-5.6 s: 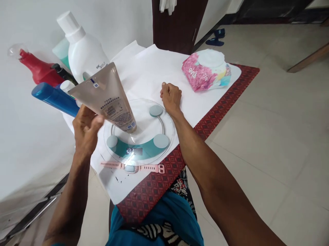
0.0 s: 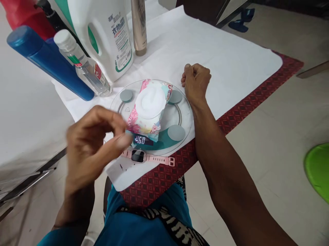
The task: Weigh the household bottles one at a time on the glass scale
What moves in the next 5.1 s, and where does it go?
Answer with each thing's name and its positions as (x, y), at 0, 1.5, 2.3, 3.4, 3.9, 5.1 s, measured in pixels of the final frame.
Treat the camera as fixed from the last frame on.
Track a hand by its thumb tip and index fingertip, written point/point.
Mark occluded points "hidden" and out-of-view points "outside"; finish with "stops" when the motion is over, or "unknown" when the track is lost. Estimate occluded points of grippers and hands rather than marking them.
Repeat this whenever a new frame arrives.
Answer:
small clear bottle with white cap: (85, 66) (85, 66) (90, 71) (141, 91) (152, 87) (155, 83)
left hand: (142, 130)/(132, 114) (138, 76)/(130, 66) (104, 102)/(108, 109) (107, 103)/(110, 109) (107, 102)/(109, 108) (114, 89)/(115, 95)
right hand: (186, 58)/(180, 77) (185, 62)/(186, 78) (71, 70)/(82, 61) (121, 90)/(133, 75) (206, 67)/(194, 76) (128, 93)/(149, 72)

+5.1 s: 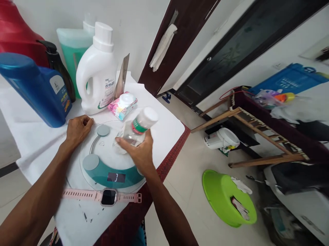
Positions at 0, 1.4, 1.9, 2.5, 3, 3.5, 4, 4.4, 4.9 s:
pink wet wipes pack: (123, 106) (123, 106) (129, 110) (142, 110) (128, 144) (129, 142) (129, 142) (123, 141) (152, 106)
small clear bottle with white cap: (135, 130) (174, 108) stops
right hand: (117, 134)/(132, 122) (132, 99)/(152, 95) (121, 106)/(134, 99) (136, 111)/(143, 105) (123, 144)/(129, 124) (167, 133)/(159, 141) (167, 133)/(159, 138) (117, 153)/(132, 133) (150, 108)/(159, 105)

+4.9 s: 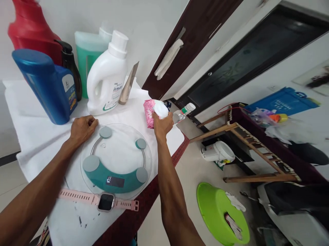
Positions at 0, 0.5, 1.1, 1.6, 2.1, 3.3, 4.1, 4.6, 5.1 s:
beige squeeze tube: (129, 83) (129, 83) (132, 78) (149, 92) (146, 130) (142, 126) (182, 119) stops
right hand: (154, 114)/(163, 113) (145, 101)/(156, 94) (123, 73)/(130, 77) (143, 96)/(150, 97) (140, 139)/(145, 135) (128, 151)/(136, 137) (169, 124)/(173, 127) (163, 121)/(173, 121) (89, 71)/(92, 83)

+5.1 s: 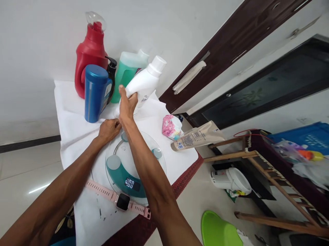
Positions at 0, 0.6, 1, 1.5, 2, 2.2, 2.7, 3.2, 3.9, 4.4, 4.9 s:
white detergent jug: (143, 85) (155, 98) (182, 123) (185, 142) (186, 136) (186, 136) (179, 144) (183, 110) (172, 102) stops
right hand: (127, 83)/(125, 92) (176, 92)/(161, 107) (232, 129)/(196, 152) (225, 164)/(196, 181) (180, 162)/(173, 161) (178, 165)/(171, 168) (190, 169)/(180, 175) (199, 110)/(187, 116) (176, 97)/(174, 103) (140, 80)/(140, 83) unknown

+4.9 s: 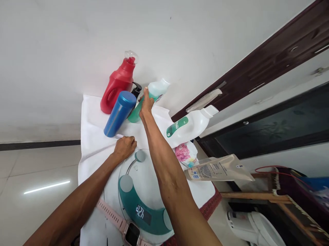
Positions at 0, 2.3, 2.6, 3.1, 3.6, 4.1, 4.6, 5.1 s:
translucent green detergent jug: hidden (206, 168) (206, 168) (194, 167) outside (284, 217) (263, 204) (244, 192)

